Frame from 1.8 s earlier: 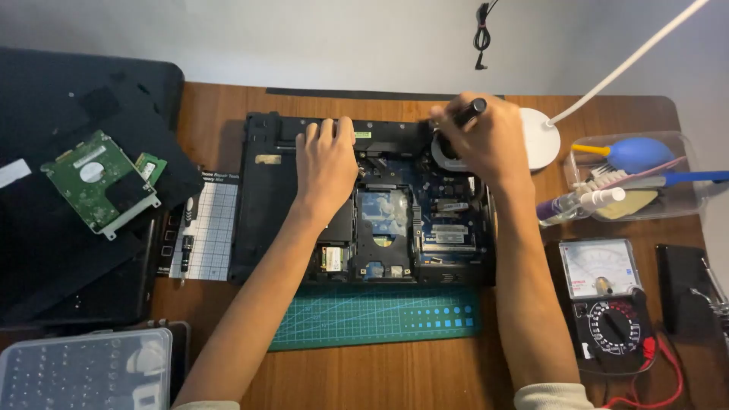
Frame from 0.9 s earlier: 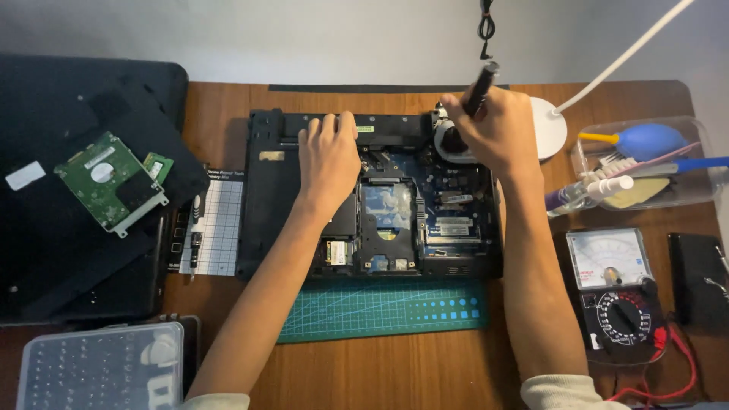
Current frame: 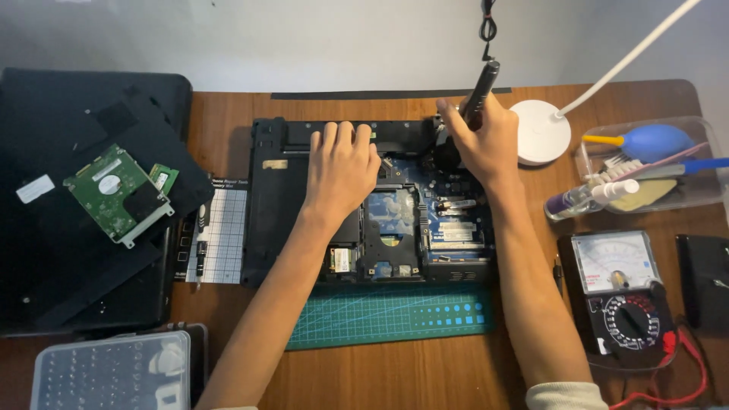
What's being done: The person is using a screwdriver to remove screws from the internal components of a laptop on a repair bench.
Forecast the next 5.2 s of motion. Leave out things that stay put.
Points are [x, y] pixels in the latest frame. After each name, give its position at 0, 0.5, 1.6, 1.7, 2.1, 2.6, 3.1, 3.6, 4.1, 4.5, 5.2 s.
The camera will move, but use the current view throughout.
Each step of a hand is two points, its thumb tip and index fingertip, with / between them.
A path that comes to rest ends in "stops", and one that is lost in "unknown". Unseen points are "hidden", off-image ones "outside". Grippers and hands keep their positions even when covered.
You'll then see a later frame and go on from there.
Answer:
black cleaning brush: [470, 108] [463, 122] [499, 114] [498, 110] [497, 112] [498, 112] [493, 118] [488, 120] [487, 115] [488, 111] [473, 121]
left hand: [373, 145]/[362, 146] [376, 149]/[362, 152] [373, 149]/[367, 148] [379, 149]/[366, 148] [354, 133]/[346, 141] [346, 137]/[348, 144] [348, 136]/[348, 144] [350, 133]/[348, 138] stops
right hand: [440, 101]/[463, 119] [444, 111]/[461, 128] [483, 109]/[498, 107] [483, 103]/[497, 103] [485, 105]/[495, 103] [483, 102]/[496, 102] [473, 112]/[489, 111] [471, 118]/[478, 112] [469, 112]/[478, 108] [474, 107]/[484, 101] [512, 67]/[470, 112]

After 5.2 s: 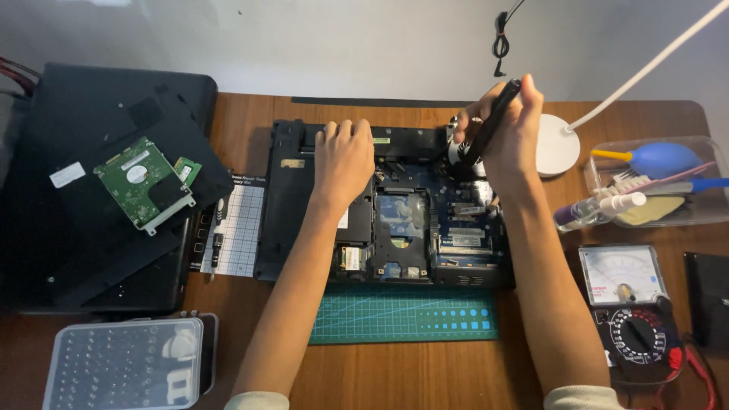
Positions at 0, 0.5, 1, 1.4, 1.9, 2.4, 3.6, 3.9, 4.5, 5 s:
black cleaning brush: [487, 128] [499, 125] [518, 130] [505, 121] [510, 121] [503, 126] [504, 122] [500, 122] [498, 124] [505, 118]
right hand: [527, 78]/[484, 119] [534, 86]/[496, 133] [566, 87]/[523, 131] [506, 84]/[515, 125] [517, 92]/[536, 125] [494, 97]/[485, 138] [497, 93]/[522, 137] [490, 94]/[509, 138] [490, 97]/[511, 137] [498, 88]/[521, 130]

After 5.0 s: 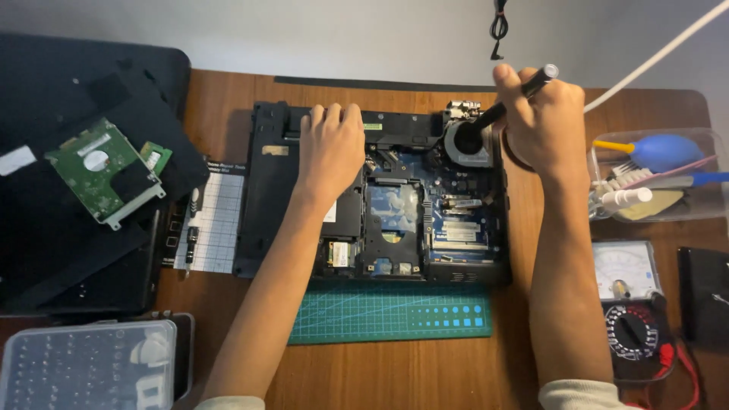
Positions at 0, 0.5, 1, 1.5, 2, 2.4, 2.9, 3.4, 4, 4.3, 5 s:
right hand: [503, 70]/[525, 118] [510, 68]/[544, 114] [495, 72]/[481, 116] [490, 71]/[497, 112] [492, 70]/[525, 116] [480, 74]/[511, 119] [486, 73]/[517, 122] [487, 75]/[523, 121] [485, 75]/[515, 117] [489, 73]/[519, 116] [473, 87]/[491, 123]

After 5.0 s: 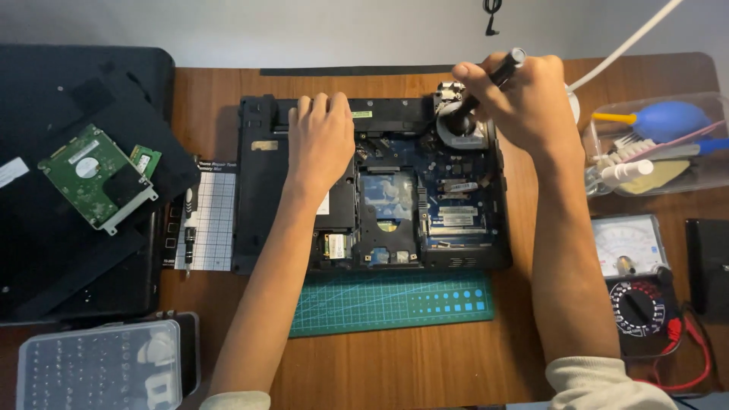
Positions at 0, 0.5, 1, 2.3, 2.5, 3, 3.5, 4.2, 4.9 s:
right hand: [460, 67]/[481, 103] [472, 56]/[486, 94] [476, 53]/[515, 101] [464, 57]/[501, 107] [474, 47]/[514, 93] [475, 59]/[491, 89] [461, 68]/[476, 91] [467, 65]/[481, 92] [456, 69]/[478, 93]

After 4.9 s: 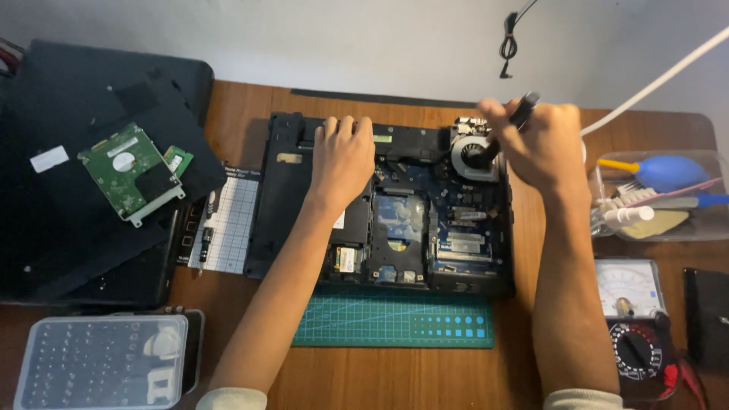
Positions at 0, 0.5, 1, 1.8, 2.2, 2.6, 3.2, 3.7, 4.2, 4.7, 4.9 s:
right hand: [476, 105]/[494, 128] [474, 111]/[489, 133] [480, 101]/[497, 126] [474, 106]/[501, 130] [473, 102]/[496, 127] [467, 112]/[488, 143] [472, 103]/[493, 129] [477, 114]/[501, 149] [470, 106]/[490, 139] [503, 89]/[529, 131] [473, 103]/[501, 146]

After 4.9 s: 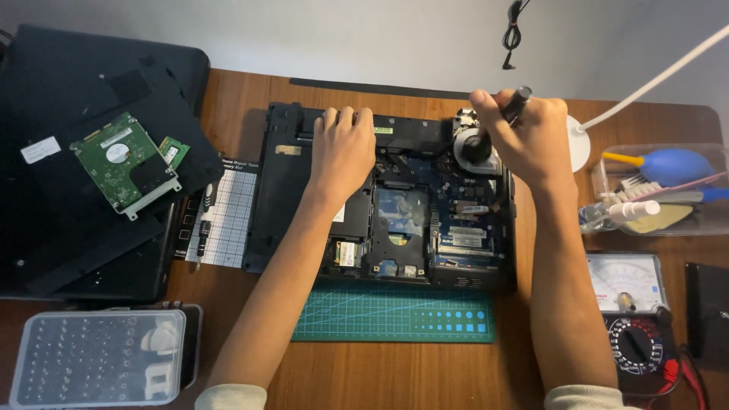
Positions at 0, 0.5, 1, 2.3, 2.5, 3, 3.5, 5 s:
black cleaning brush: [500, 123] [519, 116] [509, 120] [464, 141] [465, 146] [457, 141] [431, 149] [477, 132]
right hand: [478, 94]/[506, 139] [507, 79]/[533, 125] [494, 87]/[492, 135] [441, 135]/[448, 129] [434, 146]/[444, 152] [428, 134]/[442, 143] [395, 151]/[404, 153] [463, 104]/[472, 132]

